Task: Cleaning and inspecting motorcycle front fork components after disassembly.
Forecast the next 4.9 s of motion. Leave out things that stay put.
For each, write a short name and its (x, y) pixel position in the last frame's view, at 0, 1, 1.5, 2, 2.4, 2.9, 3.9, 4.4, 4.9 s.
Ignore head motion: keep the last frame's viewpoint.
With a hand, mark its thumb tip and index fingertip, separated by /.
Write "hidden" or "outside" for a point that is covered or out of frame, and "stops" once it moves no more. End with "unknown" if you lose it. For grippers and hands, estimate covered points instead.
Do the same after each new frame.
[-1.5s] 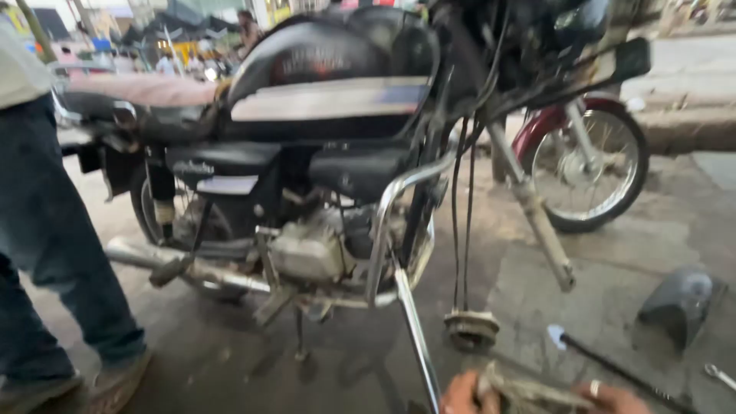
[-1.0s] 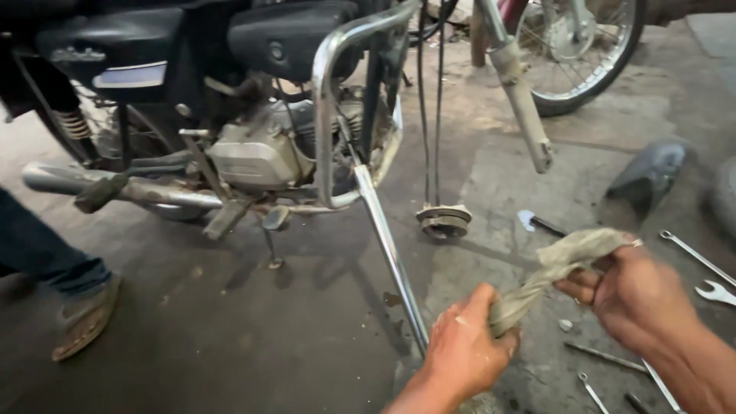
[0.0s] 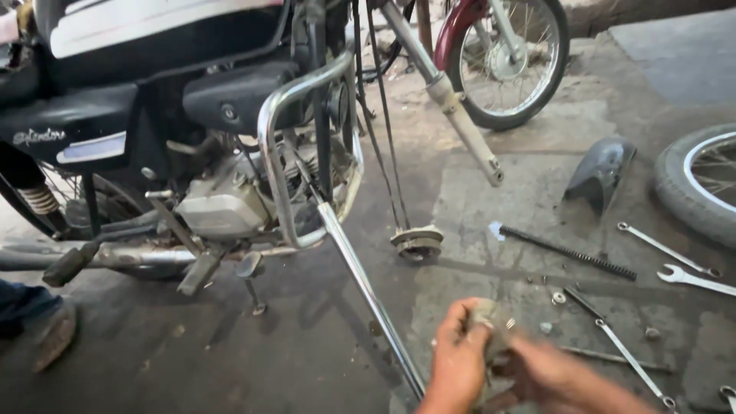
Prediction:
dirty beige rag: (492, 328) (509, 259) (415, 180) (445, 209) (466, 230) (486, 399) (458, 93) (448, 144) (451, 150)
chrome inner fork tube: (373, 305) (383, 287) (444, 296) (460, 304) (466, 298) (440, 337) (483, 316) (475, 309) (474, 307)
left hand: (485, 322)/(486, 311) (396, 270)/(390, 282) (467, 304)/(428, 291) (466, 346)/(453, 337) (482, 289)/(466, 272) (468, 243)/(454, 236) (510, 233)/(499, 227) (500, 244)/(493, 264) (498, 241)/(484, 258)
right hand: (521, 311)/(498, 314) (528, 247)/(509, 230) (392, 186)/(409, 175) (425, 227)/(437, 192) (440, 226)/(451, 216) (468, 399)/(476, 396) (442, 90)/(458, 57) (433, 140)/(436, 136) (486, 100)/(447, 113)

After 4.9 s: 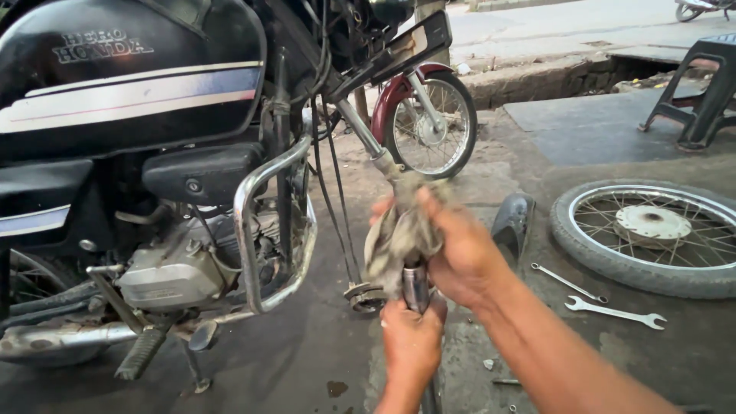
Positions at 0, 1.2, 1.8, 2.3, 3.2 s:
dirty beige rag: (403, 228) (420, 260) (440, 256) (384, 185) (388, 366)
chrome inner fork tube: (425, 362) (422, 375) (423, 364) (419, 361) (380, 351)
left hand: (441, 299)/(430, 315) (434, 305)/(417, 270) (429, 306)/(417, 282) (429, 301)/(419, 290) (320, 388)/(319, 363)
right hand: (428, 191)/(398, 197) (409, 249)/(389, 246) (424, 265)/(404, 235) (379, 209)/(375, 174) (375, 371)/(388, 325)

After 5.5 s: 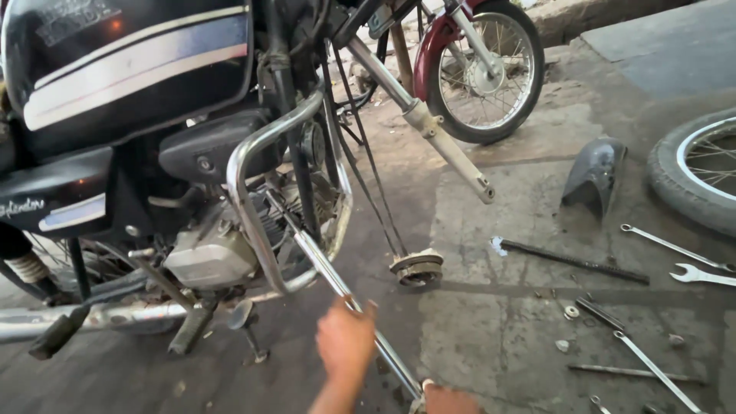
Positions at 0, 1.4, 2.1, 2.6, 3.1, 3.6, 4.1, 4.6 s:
chrome inner fork tube: (362, 322) (404, 353) stops
left hand: (371, 309)/(350, 302) outside unknown

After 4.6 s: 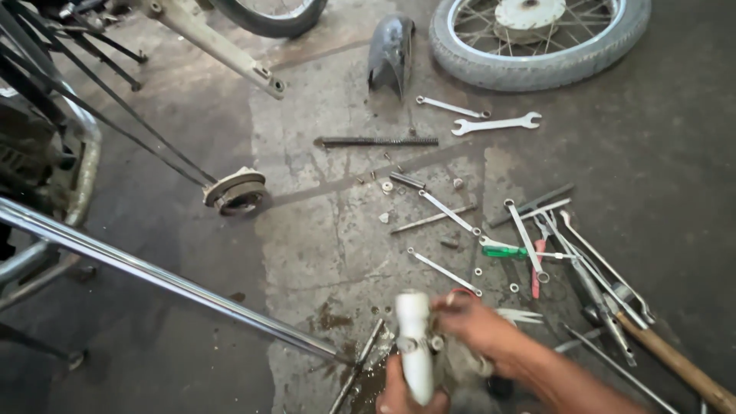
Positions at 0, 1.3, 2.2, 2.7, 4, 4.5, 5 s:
dirty beige rag: (460, 359) (489, 392) (561, 305) (476, 349) (388, 313) (415, 378) (448, 370)
silver outer fork leg with blue lettering: (416, 366) (374, 397) (369, 379) (368, 385) (370, 303) (339, 330) (364, 322)
left hand: (431, 388)/(403, 342) (401, 390)/(408, 370) (402, 395)/(417, 347) (415, 379)/(414, 343) (356, 260)/(369, 245) (305, 261)/(295, 266) (323, 266)/(301, 268)
right hand: (428, 319)/(417, 322) outside/(488, 389) (574, 352)/(556, 296) (453, 308)/(464, 309) (384, 347)/(387, 280) outside/(408, 369) (452, 393)/(459, 359)

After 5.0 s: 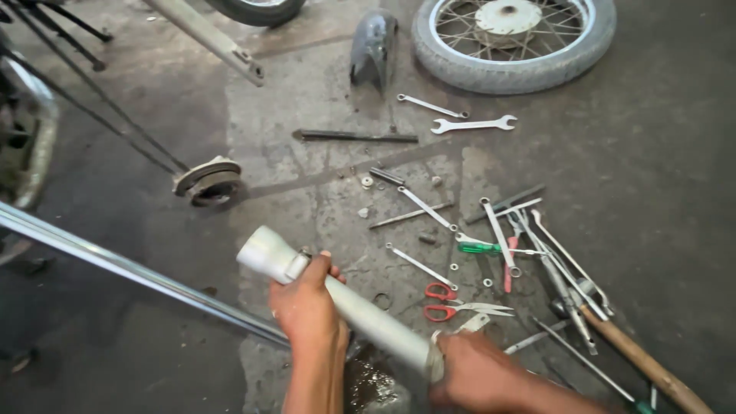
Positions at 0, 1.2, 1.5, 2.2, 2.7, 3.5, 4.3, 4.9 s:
dirty beige rag: (437, 361) (487, 295) (476, 300) (466, 340) (537, 307) (470, 321) (485, 284) (507, 297)
silver outer fork leg with blue lettering: (359, 313) (379, 313) (385, 312) (394, 307) (363, 296) (359, 282) (355, 287) (346, 297)
left hand: (319, 257)/(297, 259) (322, 268)/(323, 276) (335, 270)/(334, 278) (379, 277)/(391, 282) (362, 273)/(342, 282) (385, 269)/(358, 281) (383, 277)/(352, 285) (368, 284)/(341, 294)
right hand: (441, 383)/(448, 350) (491, 328)/(471, 279) (464, 336)/(447, 301) (470, 355)/(460, 334) (534, 302)/(506, 309) (461, 362)/(453, 309) (474, 302)/(473, 282) (481, 337)/(479, 302)

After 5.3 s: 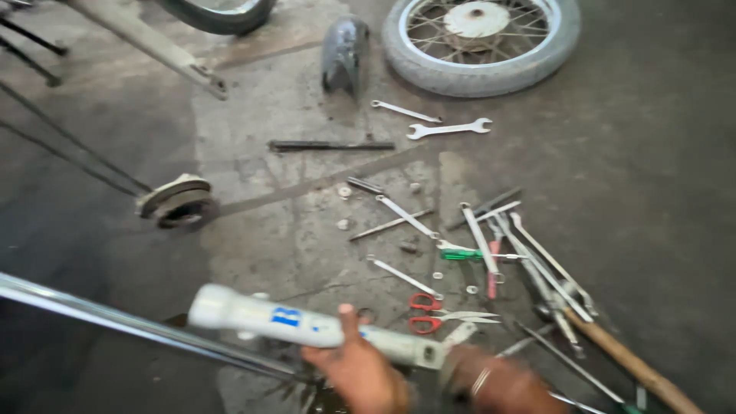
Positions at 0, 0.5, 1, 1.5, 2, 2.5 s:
dirty beige rag: (458, 370) (437, 344) (456, 342) (427, 256) (467, 246) (462, 249)
silver outer fork leg with blue lettering: (319, 328) (351, 313) (396, 283) (409, 276) (437, 281) (435, 303)
left hand: (345, 311)/(322, 326) (382, 306)/(364, 303) (420, 308)/(407, 280) (447, 326)/(401, 270) (440, 347)/(410, 290) (452, 359)/(418, 310)
right hand: (468, 367)/(453, 331) (440, 351)/(443, 330) (460, 361)/(451, 331) (436, 255)/(424, 257) (418, 262)/(436, 237) (443, 239)/(425, 243)

